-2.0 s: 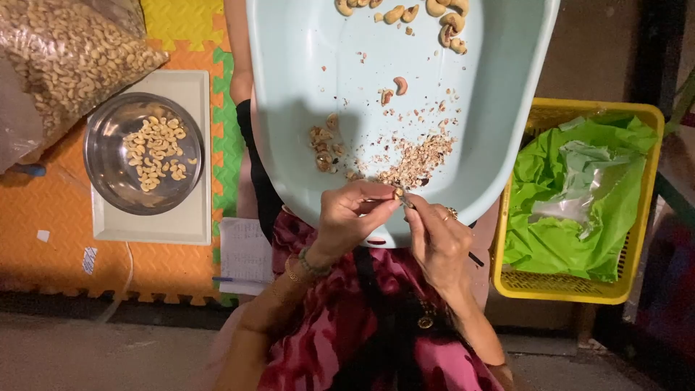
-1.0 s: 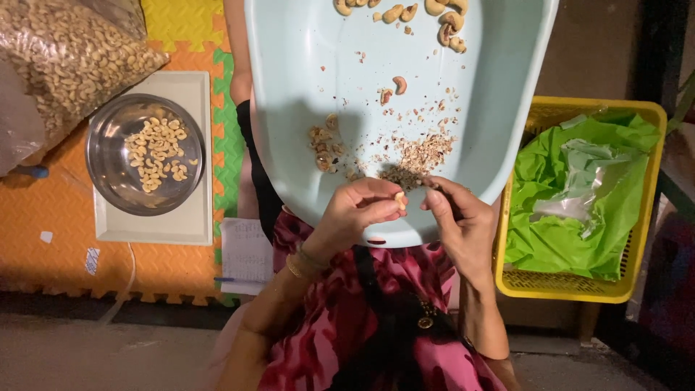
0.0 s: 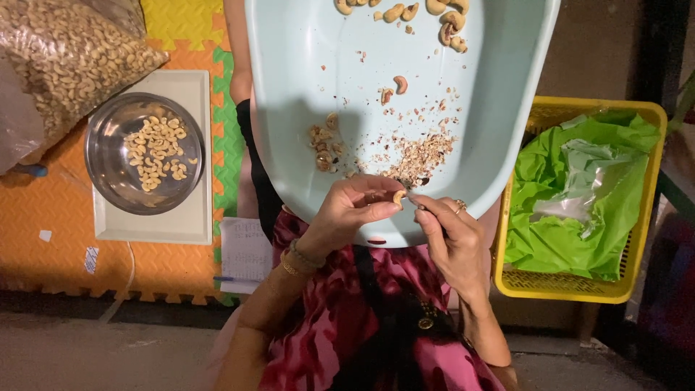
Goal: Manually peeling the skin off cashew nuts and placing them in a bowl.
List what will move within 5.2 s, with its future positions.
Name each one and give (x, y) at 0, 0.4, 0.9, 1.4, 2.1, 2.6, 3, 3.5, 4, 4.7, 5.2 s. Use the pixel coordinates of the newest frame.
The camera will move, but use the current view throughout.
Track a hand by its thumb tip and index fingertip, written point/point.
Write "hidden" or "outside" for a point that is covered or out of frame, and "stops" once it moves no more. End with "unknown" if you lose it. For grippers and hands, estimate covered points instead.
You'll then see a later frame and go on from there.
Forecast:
small black-handled peeling knife: (416, 202) (413, 213) (411, 208) (411, 211) (425, 203) (426, 200) (428, 195) (431, 194) (432, 192) (428, 200) (426, 201)
right hand: (422, 212)/(413, 200) (413, 218)/(404, 211) (415, 212)/(407, 203) (413, 216)/(403, 209) (414, 207)/(419, 192) (410, 202)/(412, 202) (417, 200)/(417, 193) (415, 196)/(413, 197) (418, 198)/(415, 199) (416, 203)/(415, 189) (419, 203)/(413, 191)

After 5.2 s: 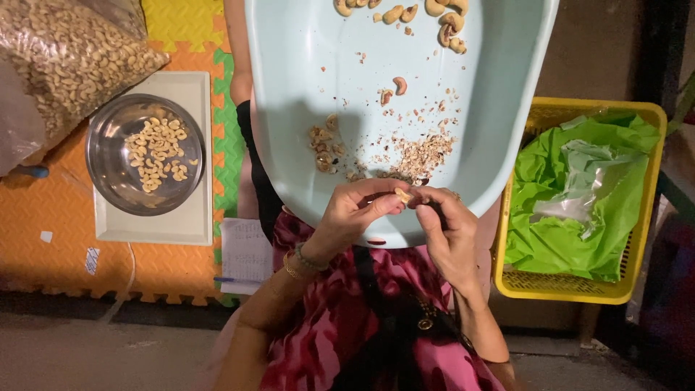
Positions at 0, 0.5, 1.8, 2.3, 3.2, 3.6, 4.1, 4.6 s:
small black-handled peeling knife: (426, 201) (411, 201) (406, 194) (405, 194) (413, 195) (412, 197) (425, 184) (417, 186)
right hand: (419, 203)/(413, 192) (416, 207)/(409, 186) (407, 198)/(401, 180) (408, 200)/(399, 180) (418, 201)/(409, 183) (417, 204)/(412, 187) (433, 190)/(426, 177) (427, 200)/(415, 188)

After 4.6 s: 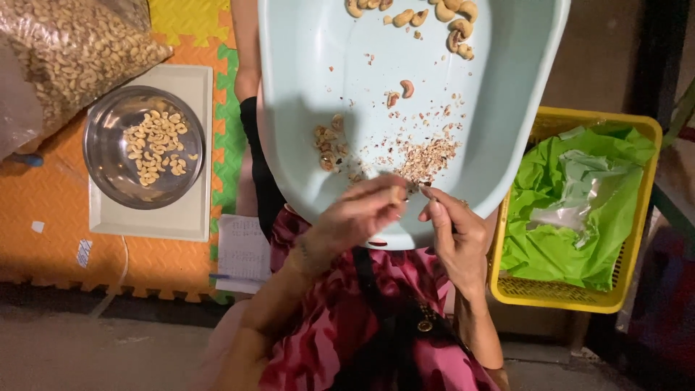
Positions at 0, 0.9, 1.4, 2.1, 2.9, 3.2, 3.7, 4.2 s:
cashew nut with reddish-brown skin: (407, 88) (407, 88) (424, 121) (452, 178) (445, 188) (444, 191) (437, 191) (434, 189)
small black-handled peeling knife: (425, 188) (438, 185) (448, 183) (484, 177) (447, 201) (446, 204) (442, 203) (439, 203)
left hand: (389, 201)/(404, 184) (342, 88)/(354, 79) (425, 89)/(423, 88) (449, 187)/(467, 169) (435, 195)/(453, 178) (433, 197)/(450, 182) (427, 197)/(441, 179) (426, 199)/(439, 178)
right hand: (434, 203)/(423, 190) (452, 194)/(438, 182) (458, 192)/(446, 179) (464, 175)/(466, 171) (452, 207)/(439, 200) (450, 211)/(436, 207) (445, 208)/(434, 205) (442, 208)/(431, 206)

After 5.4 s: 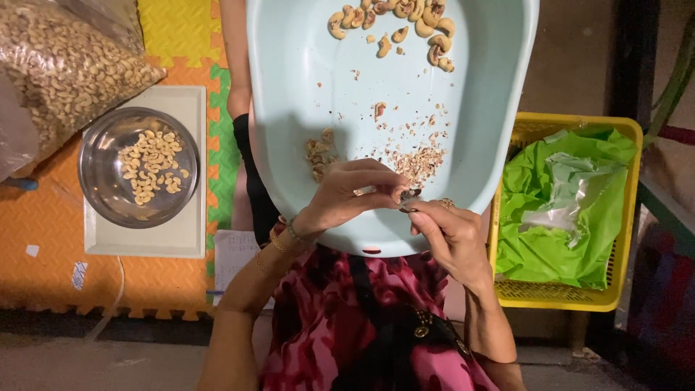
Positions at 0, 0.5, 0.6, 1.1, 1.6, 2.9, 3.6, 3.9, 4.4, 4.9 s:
cashew nut with reddish-brown skin: (400, 193) (398, 194) (398, 194) (395, 194) (397, 201) (394, 205) (390, 198) (388, 197) (386, 196) (385, 191)
small black-handled peeling knife: (410, 210) (410, 209) (410, 209) (408, 209) (408, 213) (403, 216) (398, 208) (398, 206) stops
left hand: (397, 205)/(402, 182) (399, 205)/(403, 183) (398, 204)/(402, 182) (397, 206)/(398, 183) (397, 210)/(402, 187) (395, 217)/(401, 194) (389, 212)/(392, 190) (387, 209)/(389, 187) (385, 206)/(386, 185) (381, 203)/(386, 181)
right hand: (416, 214)/(404, 213) (412, 213)/(405, 209) (412, 212)/(405, 208) (411, 214)/(405, 210) (411, 218)/(403, 218) (407, 221)/(397, 218) (401, 213)/(395, 205) (399, 211)/(395, 203) (399, 204)/(399, 196) (410, 208)/(395, 202)

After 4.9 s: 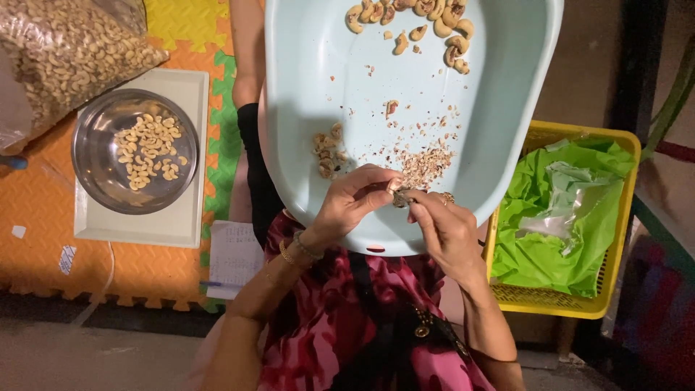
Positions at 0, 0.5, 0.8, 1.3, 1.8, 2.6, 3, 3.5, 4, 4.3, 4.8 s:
cashew nut with reddish-brown skin: (394, 186) (394, 190) (393, 190) (397, 193) (403, 205) (398, 201) (398, 200) (398, 200) (395, 203) (392, 199) (391, 195)
small black-handled peeling knife: (405, 198) (405, 201) (405, 202) (409, 201) (425, 196) (410, 215) (408, 215) (408, 213) (406, 213) (404, 209) (401, 204)
left hand: (390, 197)/(396, 176) (394, 201)/(396, 176) (394, 202)/(397, 178) (395, 206)/(397, 182) (403, 212)/(407, 187) (400, 206)/(400, 188) (400, 207)/(399, 187) (398, 208)/(397, 187) (393, 213)/(394, 190) (389, 208)/(390, 188) (383, 201)/(390, 190)
right hand: (418, 204)/(403, 198) (413, 210)/(401, 207) (411, 210)/(398, 208) (419, 205)/(407, 202) (413, 198)/(419, 192) (416, 220)/(405, 218) (415, 219)/(403, 217) (412, 216)/(406, 215) (406, 216)/(405, 214) (404, 212)/(403, 210) (406, 206)/(407, 202)

